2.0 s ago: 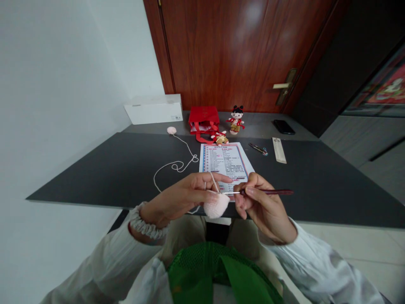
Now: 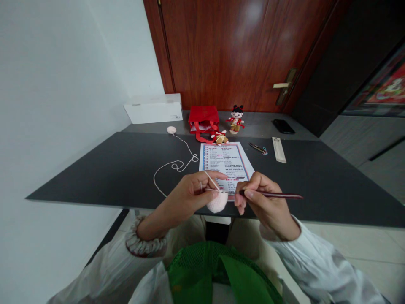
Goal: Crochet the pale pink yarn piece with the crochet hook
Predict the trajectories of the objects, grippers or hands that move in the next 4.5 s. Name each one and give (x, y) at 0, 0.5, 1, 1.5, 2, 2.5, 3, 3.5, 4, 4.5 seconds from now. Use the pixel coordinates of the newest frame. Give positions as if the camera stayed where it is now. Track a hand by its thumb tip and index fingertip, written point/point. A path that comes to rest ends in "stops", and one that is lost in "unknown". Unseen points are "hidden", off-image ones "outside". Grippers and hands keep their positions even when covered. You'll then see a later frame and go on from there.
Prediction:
pale pink crocheted piece: (217, 201) (219, 199) (216, 199) (217, 203) (220, 201) (218, 205) (218, 207) (218, 212) (219, 204) (220, 191)
crochet hook with dark red handle: (261, 194) (246, 188) (254, 190) (257, 191) (251, 190) (255, 192) (264, 197) (269, 204) (253, 194) (248, 189)
left hand: (221, 194)/(228, 183) (225, 192)/(229, 178) (223, 193)/(227, 180) (225, 198)/(228, 185) (226, 194)/(231, 173) (222, 198)/(231, 176) (222, 200)/(233, 179) (222, 204)/(236, 184) (227, 202)/(232, 179) (225, 190)/(225, 169)
right hand: (245, 191)/(251, 197) (240, 183)/(246, 187) (246, 185)/(251, 193) (244, 188)/(249, 194) (242, 184)/(249, 190) (245, 189)/(251, 193) (249, 197)/(253, 198) (251, 203)/(256, 204) (243, 189)/(249, 197) (237, 181)/(242, 191)

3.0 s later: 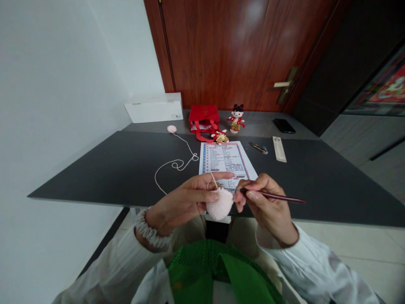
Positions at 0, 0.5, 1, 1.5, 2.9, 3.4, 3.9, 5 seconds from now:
pale pink crocheted piece: (219, 204) (219, 208) (219, 201) (220, 188) hidden (217, 201) (215, 208) (217, 202)
crochet hook with dark red handle: (263, 194) (269, 201) (253, 191) (248, 186) (249, 209) (264, 207) (267, 205) (248, 184)
left hand: (223, 197)/(234, 177) (223, 201)/(236, 182) (227, 199)/(232, 177) (225, 187)/(226, 167) unknown
right hand: (249, 194)/(253, 195) (251, 200)/(256, 201) (243, 187)/(249, 195) (238, 179)/(243, 189) (234, 202)/(235, 203) (245, 204)/(248, 202) (248, 207)/(250, 205) (240, 183)/(246, 187)

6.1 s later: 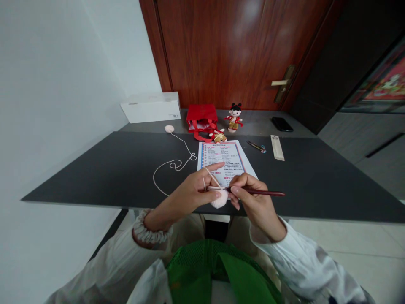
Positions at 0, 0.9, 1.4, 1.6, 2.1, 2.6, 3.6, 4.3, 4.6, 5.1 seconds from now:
pale pink crocheted piece: (219, 198) (219, 197) (214, 193) (212, 192) (212, 190) (213, 190) (216, 196) (218, 198) (217, 198) (214, 195)
crochet hook with dark red handle: (246, 191) (241, 188) (249, 185) (253, 187) (255, 204) (253, 204) (243, 211) (250, 188) (252, 189) (261, 196)
left hand: (224, 196)/(223, 165) (223, 192)/(223, 173) (217, 189)/(218, 178) (215, 188)/(213, 188) (214, 186)/(213, 187) (215, 185)/(214, 188) (221, 189)/(222, 173) (220, 192)/(220, 191) (219, 192)/(218, 195) (216, 191)/(216, 191)
right hand: (231, 188)/(234, 192) (231, 184)/(231, 189) (235, 182)/(239, 188) (237, 186)/(242, 190) (235, 197)/(237, 199) (234, 199)/(236, 200) (228, 204)/(230, 204) (244, 188)/(246, 190) (245, 190)/(247, 190) (239, 196)/(241, 197)

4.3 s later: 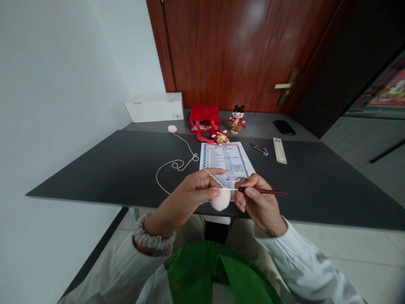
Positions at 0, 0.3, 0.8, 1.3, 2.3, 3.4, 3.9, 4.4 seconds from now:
pale pink crocheted piece: (220, 199) (219, 200) (216, 196) (218, 194) (218, 192) (216, 199) (214, 204) (214, 206)
crochet hook with dark red handle: (253, 190) (255, 191) (264, 198) (254, 221) (251, 196) (260, 205) (261, 208) (263, 202)
left hand: (223, 194)/(222, 192) (222, 194)/(221, 196) (218, 192)/(219, 192) (221, 189)/(219, 191) (222, 187)/(221, 164) (221, 193)/(228, 180) (220, 199)/(228, 182) (217, 202)/(230, 188)
right hand: (247, 190)/(249, 192) (248, 192)/(250, 193) (242, 198)/(244, 200) (235, 208)/(234, 211) (237, 191)/(240, 196) (244, 203)/(245, 205) (242, 206)/(244, 207) (247, 200)/(250, 203)

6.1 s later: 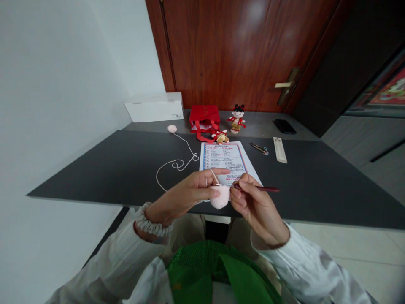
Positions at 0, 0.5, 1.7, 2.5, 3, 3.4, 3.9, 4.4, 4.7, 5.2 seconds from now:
pale pink crocheted piece: (220, 197) (218, 197) (215, 203) (210, 214) (220, 198) (220, 199) (218, 196) (217, 194) stops
crochet hook with dark red handle: (249, 187) (241, 217) (264, 198) (261, 191) (249, 180) (248, 186) (253, 185) (264, 199) (264, 209) (261, 201)
left hand: (224, 197)/(232, 176) (226, 193)/(228, 166) (217, 201)/(231, 184) (217, 212)/(232, 203) (226, 198)/(230, 185) (228, 200)/(229, 168) (223, 193)/(224, 192) (220, 191)/(219, 193) (220, 189)/(218, 190) (219, 187)/(217, 188)
right hand: (238, 182)/(246, 190) (226, 201)/(222, 201) (244, 199)/(247, 197) (248, 195)/(253, 197) (236, 177)/(244, 183) (235, 183)/(240, 191) (241, 181)/(245, 188) (243, 193)/(247, 198) (240, 201)/(242, 204) (241, 195)/(244, 199)

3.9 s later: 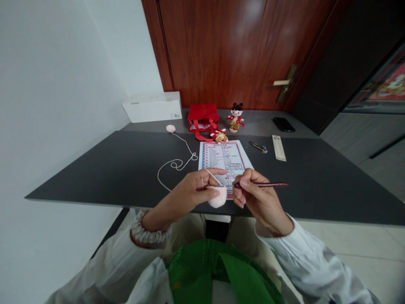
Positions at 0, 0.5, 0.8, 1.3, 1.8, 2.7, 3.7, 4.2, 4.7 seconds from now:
crochet hook with dark red handle: (252, 185) (263, 199) (263, 209) (260, 201) (252, 186) (258, 211) (258, 214) (255, 216) (249, 223)
left hand: (222, 194)/(223, 193) (220, 192)/(218, 193) (219, 190)/(218, 191) (218, 188)/(216, 189) (218, 189)/(218, 187) (220, 189)/(219, 190) (221, 188)/(224, 183) stops
right hand: (240, 181)/(244, 188) (242, 193)/(247, 198) (240, 201)/(241, 204) (240, 195)/(244, 199) (241, 179)/(247, 189) (238, 202)/(238, 205) (238, 205)/(238, 207) (236, 206)/(235, 207) (233, 209)/(231, 213)

